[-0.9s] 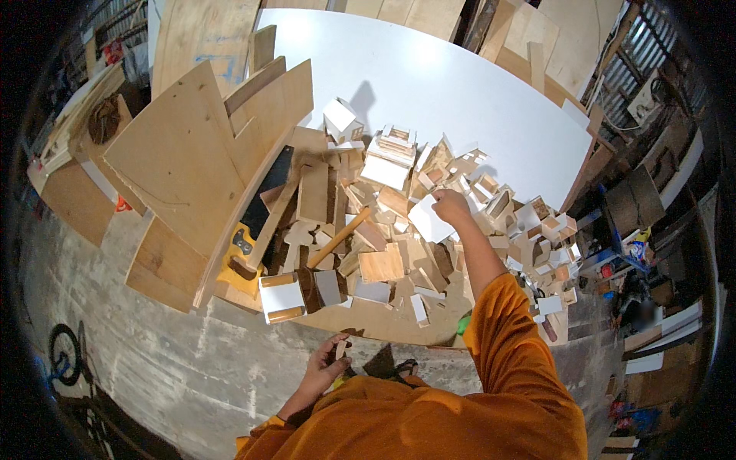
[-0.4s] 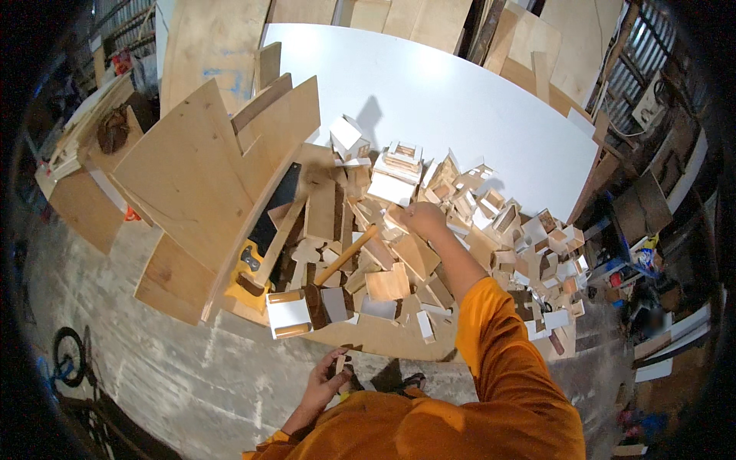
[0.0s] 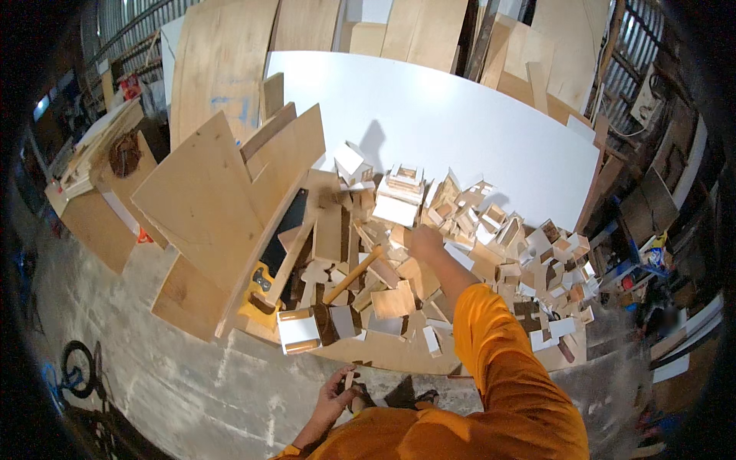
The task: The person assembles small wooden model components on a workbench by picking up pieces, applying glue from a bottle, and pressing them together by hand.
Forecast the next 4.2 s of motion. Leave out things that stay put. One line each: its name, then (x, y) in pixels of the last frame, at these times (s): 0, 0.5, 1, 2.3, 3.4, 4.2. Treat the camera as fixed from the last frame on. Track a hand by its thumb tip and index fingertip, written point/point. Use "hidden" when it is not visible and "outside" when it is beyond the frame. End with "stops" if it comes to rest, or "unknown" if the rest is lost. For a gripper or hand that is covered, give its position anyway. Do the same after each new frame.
small plain wooden panel: (348, 381) (362, 382) (389, 374) (432, 365) (384, 353) (426, 333)
white-faced rectangular wood block: (400, 236) (414, 227) (500, 222) (502, 270) (451, 256) (449, 326)
left hand: (357, 390)/(353, 368) (371, 393)/(369, 373) (391, 386)/(397, 363) (438, 378)/(439, 354) (387, 364)/(391, 344) (420, 314)/(444, 310)
right hand: (410, 252)/(415, 240) (424, 226)/(425, 224) (505, 230)/(499, 220) (504, 271)/(497, 258) (461, 266)/(461, 252) (459, 338)/(457, 322)

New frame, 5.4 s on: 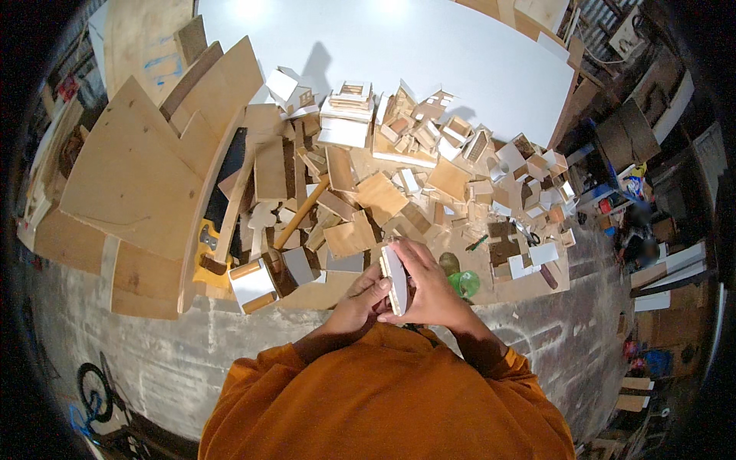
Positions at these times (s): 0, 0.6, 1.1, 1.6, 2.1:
small plain wooden panel: (386, 282) (367, 303) (352, 297) (387, 301) (421, 330)
white-faced rectangular wood block: (397, 278) (377, 303) (410, 218) (388, 213) (388, 213)
left hand: (388, 280)/(401, 259) (371, 303)/(377, 287) (337, 284)/(367, 273) (379, 306)/(390, 303) (422, 315)/(424, 329)
right hand: (384, 316)/(395, 241) (378, 331)/(378, 267) (400, 247)/(429, 197) (389, 311)/(388, 295) (505, 296)/(500, 291)

